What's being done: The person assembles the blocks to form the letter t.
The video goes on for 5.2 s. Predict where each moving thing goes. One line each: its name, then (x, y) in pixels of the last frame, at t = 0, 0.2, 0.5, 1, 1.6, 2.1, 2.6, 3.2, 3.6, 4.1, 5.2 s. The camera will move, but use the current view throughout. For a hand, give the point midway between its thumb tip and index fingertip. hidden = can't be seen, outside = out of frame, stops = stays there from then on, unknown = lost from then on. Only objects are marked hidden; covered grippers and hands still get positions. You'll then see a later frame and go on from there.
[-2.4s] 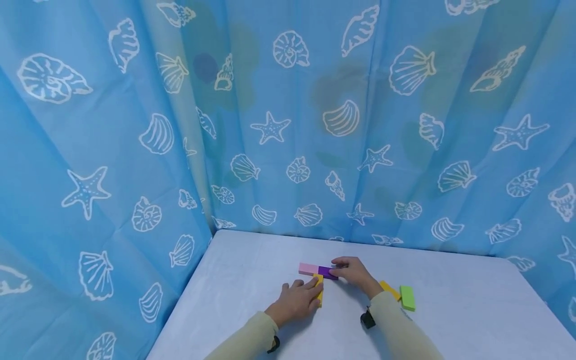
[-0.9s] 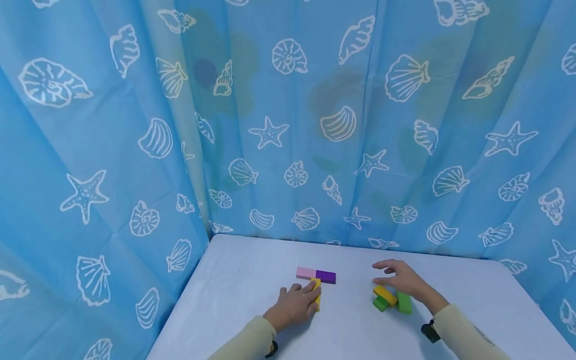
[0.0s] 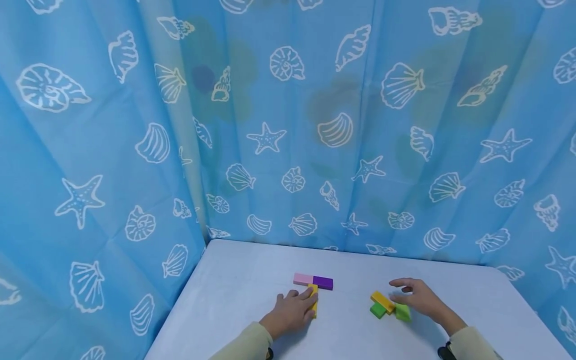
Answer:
light green rectangular block: (402, 311) (402, 311) (402, 309) (402, 307) (402, 304) (401, 301) (401, 301) (398, 294) (396, 288) (390, 280) (372, 273)
right hand: (389, 287) (390, 287) (394, 291) (396, 297) (397, 298) (397, 296) (399, 293) (396, 288) (394, 282) (390, 275) (374, 268)

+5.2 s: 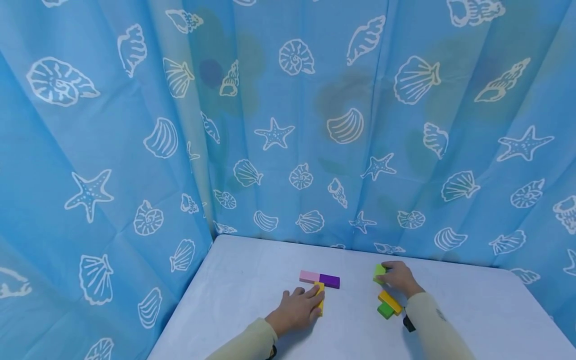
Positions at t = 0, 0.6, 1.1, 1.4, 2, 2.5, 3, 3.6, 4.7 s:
light green rectangular block: (380, 273) (366, 268) (350, 264) (345, 264) (337, 263) (328, 263) (325, 263) stops
right hand: (382, 268) (367, 262) (353, 259) (348, 259) (340, 257) (332, 257) (330, 257) (328, 259) (326, 260)

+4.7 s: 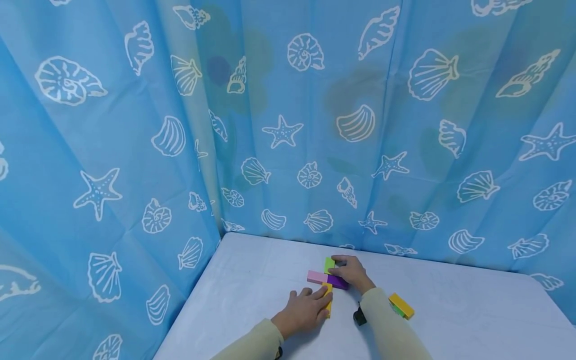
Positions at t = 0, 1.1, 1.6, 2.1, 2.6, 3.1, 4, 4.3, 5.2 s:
right hand: (334, 260) (333, 260) (333, 260) (333, 261) (334, 261) (334, 261) (339, 258) (341, 256) (348, 259)

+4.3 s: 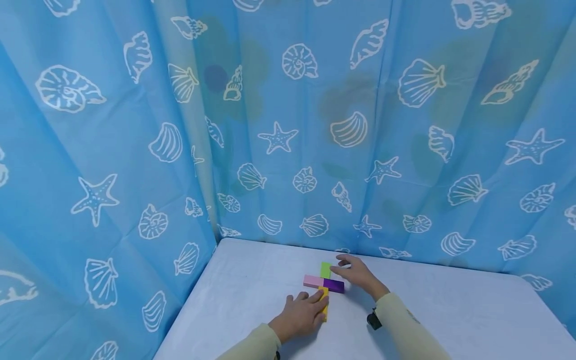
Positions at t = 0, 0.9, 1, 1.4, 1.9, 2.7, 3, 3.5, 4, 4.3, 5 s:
right hand: (337, 259) (344, 262) (344, 263) (345, 267) (344, 272) (343, 277) (344, 277) (345, 278) (349, 281) (355, 283) (369, 292)

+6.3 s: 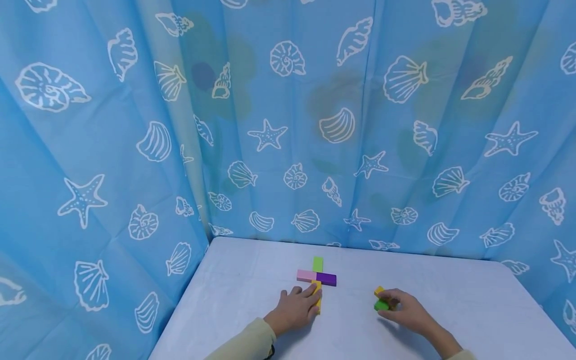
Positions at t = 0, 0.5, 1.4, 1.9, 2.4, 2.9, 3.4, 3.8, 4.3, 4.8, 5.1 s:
small green block: (382, 306) (377, 312) (374, 314) (370, 314) (356, 315) (339, 315) (330, 319) (327, 322) (323, 325) (319, 322) (319, 320)
right hand: (378, 300) (374, 307) (372, 310) (367, 309) (354, 309) (338, 309) (329, 312) (326, 316) (325, 316) stops

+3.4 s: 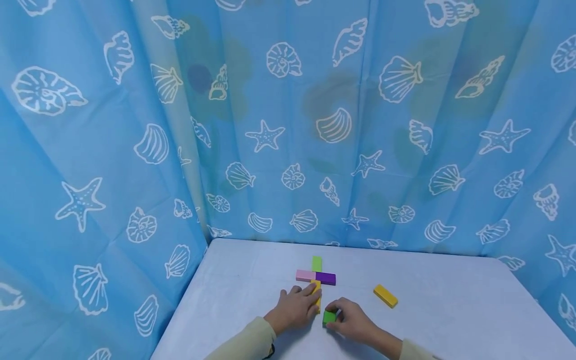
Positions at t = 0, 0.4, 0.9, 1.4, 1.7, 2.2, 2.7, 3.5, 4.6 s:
right hand: (328, 312) (325, 315) (325, 315) (322, 313) (322, 312) (323, 311) (323, 311) (333, 301) (360, 287)

